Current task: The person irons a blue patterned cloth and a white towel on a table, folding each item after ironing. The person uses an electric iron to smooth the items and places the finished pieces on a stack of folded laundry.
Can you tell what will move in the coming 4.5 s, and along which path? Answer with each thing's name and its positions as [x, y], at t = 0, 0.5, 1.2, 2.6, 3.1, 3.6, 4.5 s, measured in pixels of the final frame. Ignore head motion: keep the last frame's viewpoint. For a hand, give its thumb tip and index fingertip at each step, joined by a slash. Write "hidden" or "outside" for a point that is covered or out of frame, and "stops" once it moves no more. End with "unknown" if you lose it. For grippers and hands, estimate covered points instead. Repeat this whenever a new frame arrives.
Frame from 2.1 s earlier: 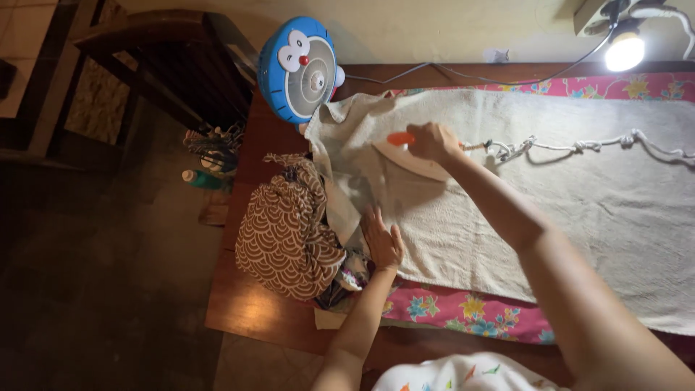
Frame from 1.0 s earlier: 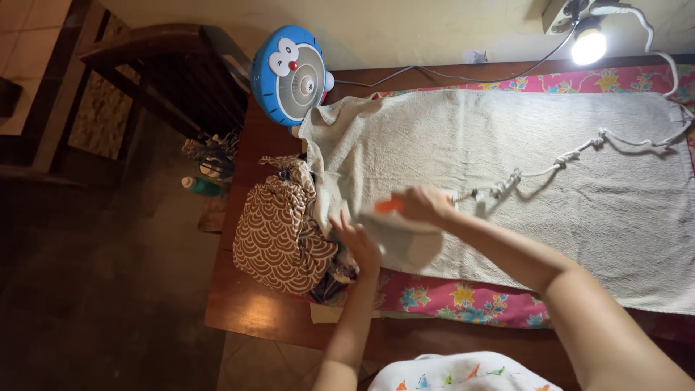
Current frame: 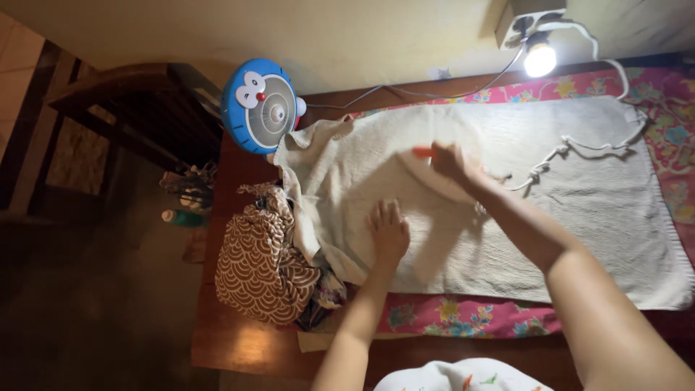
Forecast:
white and orange electric iron: [440, 171] [460, 217] [395, 226] [675, 198] [689, 210] stops
white towel with pale blue border: [478, 203] [478, 203] [479, 216] [528, 205] [528, 209] [537, 205] [520, 203]
left hand: [405, 221]/[394, 201] [410, 249]/[396, 232] [299, 253]/[274, 240] [540, 227]/[535, 206] [477, 217]/[471, 208] [432, 149]/[431, 153] [635, 87]/[622, 93]
right hand: [437, 158]/[436, 150] [458, 203]/[460, 202] [389, 223]/[386, 210] [693, 182]/outside [529, 257]/[537, 226] [532, 265]/[539, 236] [657, 265]/[656, 267]

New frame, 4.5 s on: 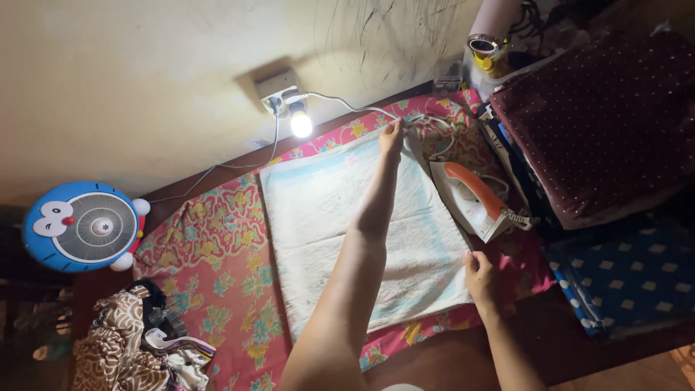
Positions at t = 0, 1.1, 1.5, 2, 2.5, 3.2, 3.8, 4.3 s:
white and orange electric iron: [471, 200] [451, 170] [408, 245] [407, 143] [403, 239] [344, 162] [336, 239] [298, 180]
left hand: [403, 116]/[403, 121] [328, 269]/[309, 255] [349, 257]/[328, 245] [355, 262]/[332, 251] [345, 256]/[326, 244] [318, 267]/[296, 258] [301, 270]/[273, 270] [305, 282]/[293, 281]
right hand: [467, 253]/[469, 255] [456, 170]/[464, 146] [407, 245]/[398, 234] [410, 130]/[409, 123] [404, 230]/[412, 233] [339, 149]/[340, 145] [331, 234]/[320, 228] [295, 170]/[294, 163]

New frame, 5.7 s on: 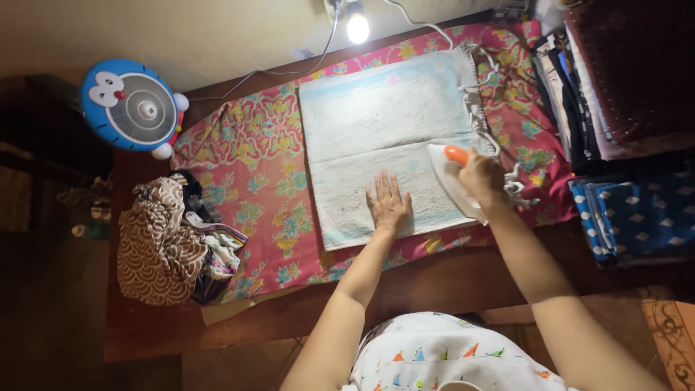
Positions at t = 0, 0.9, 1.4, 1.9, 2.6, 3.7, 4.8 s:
white and orange electric iron: [458, 178] [460, 81] [432, 167] [390, 92] [385, 171] [467, 131] [517, 123]
white towel with pale blue border: [393, 149] [393, 149] [393, 149] [393, 149] [393, 149] [397, 142] [381, 174]
left hand: [409, 191]/[393, 174] [413, 196]/[397, 178] [362, 175]/[345, 165] [360, 180]/[340, 169] [328, 191]/[309, 182] [331, 204]/[316, 206] [290, 240]/[294, 245]
right hand: [469, 170]/[468, 163] [470, 63]/[476, 56] [439, 155]/[434, 150] [386, 82]/[395, 86] [385, 171]/[380, 164] [476, 117]/[477, 109] [476, 244]/[468, 246]

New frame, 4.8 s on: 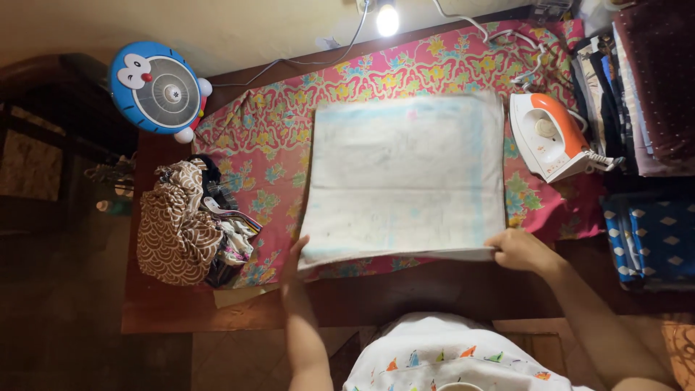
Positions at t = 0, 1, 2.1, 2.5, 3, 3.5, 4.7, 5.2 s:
white and orange electric iron: [547, 135] [547, 135] [547, 135] [530, 124] [442, 172] [474, 128] [409, 149] [360, 120]
white towel with pale blue border: [406, 177] [419, 143] [406, 126] [406, 126] [406, 126] [406, 126] [406, 126] [390, 127]
left hand: [306, 235]/[310, 239] [328, 124]/[343, 124] [337, 151]/[320, 136] [321, 165]/[309, 160] [439, 152]/[430, 134] [506, 113]/[501, 95] [324, 169]/[315, 154] [322, 167]/[317, 172]
right hand: [498, 256]/[489, 256] [494, 108]/[492, 101] [531, 125]/[534, 102] [525, 115]/[550, 101] [442, 171]/[444, 154] [450, 143]/[459, 128] [410, 145]/[398, 139] [355, 106]/[356, 98]

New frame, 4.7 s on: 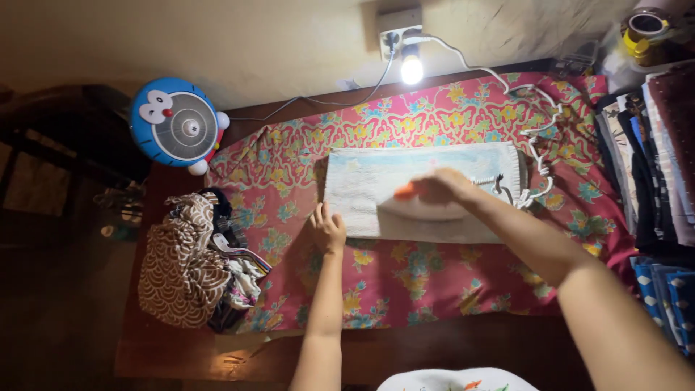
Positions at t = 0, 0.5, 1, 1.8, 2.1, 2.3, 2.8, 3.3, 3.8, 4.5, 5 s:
white and orange electric iron: [422, 201] [372, 166] [367, 198] [350, 188] [349, 174] [350, 185] [360, 186] [430, 190] [481, 201] [511, 198] [463, 197]
white towel with pale blue border: [424, 192] [409, 190] [391, 183] [368, 196] [376, 199] [378, 198] [401, 205] [402, 204] [399, 208] [404, 207] [251, 177]
left hand: [334, 214]/[326, 199] [332, 212]/[327, 215] [329, 215]/[329, 222] [321, 222]/[322, 227] [323, 223]/[325, 228] [322, 222]/[325, 229] [326, 225]/[328, 231] [332, 223]/[328, 224] [334, 217]/[329, 226] [312, 205]/[318, 209] [182, 138]/[182, 136]
right hand: [424, 198]/[412, 190] [369, 153]/[370, 145] [366, 192]/[361, 181] [345, 183]/[344, 170] [343, 166]/[346, 154] [345, 177]/[347, 165] [357, 174]/[362, 168] [436, 155]/[440, 163] [492, 188]/[500, 179] [518, 188]/[524, 175] [464, 188]/[469, 178]

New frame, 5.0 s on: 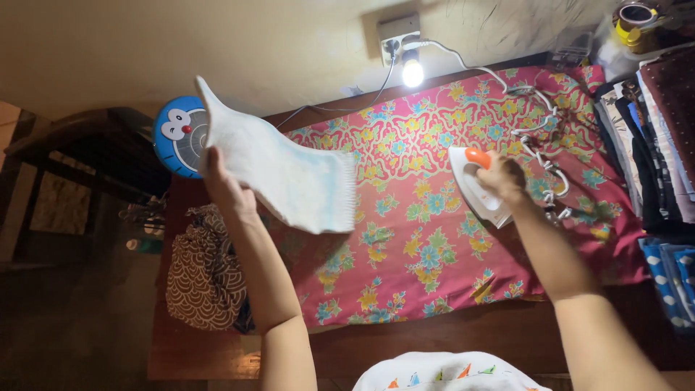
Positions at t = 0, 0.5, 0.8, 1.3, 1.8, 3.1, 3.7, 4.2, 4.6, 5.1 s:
white and orange electric iron: [481, 184] [480, 185] [480, 185] [480, 185] [480, 185] [416, 222] [398, 214] [382, 182] [346, 143] [347, 158]
white towel with pale blue border: [282, 171] [387, 199] [387, 200] [386, 176] [383, 182] [388, 184] [378, 179] [376, 183] [385, 178] [382, 185]
left hand: [211, 139]/[209, 139] [450, 213]/[447, 188] [423, 251]/[426, 255] [305, 179]/[319, 178] [322, 175]/[311, 175] [388, 248]/[393, 250] [417, 245]/[412, 250] [423, 249]/[419, 259] stops
right hand: [481, 175]/[486, 164] [435, 171]/[435, 179] [437, 186]/[448, 178] [452, 198]/[461, 176] [438, 225]/[448, 225] [411, 222]/[406, 203] [394, 210]/[388, 195] [378, 177]/[371, 168] [342, 137]/[343, 126] [343, 151]/[344, 141]

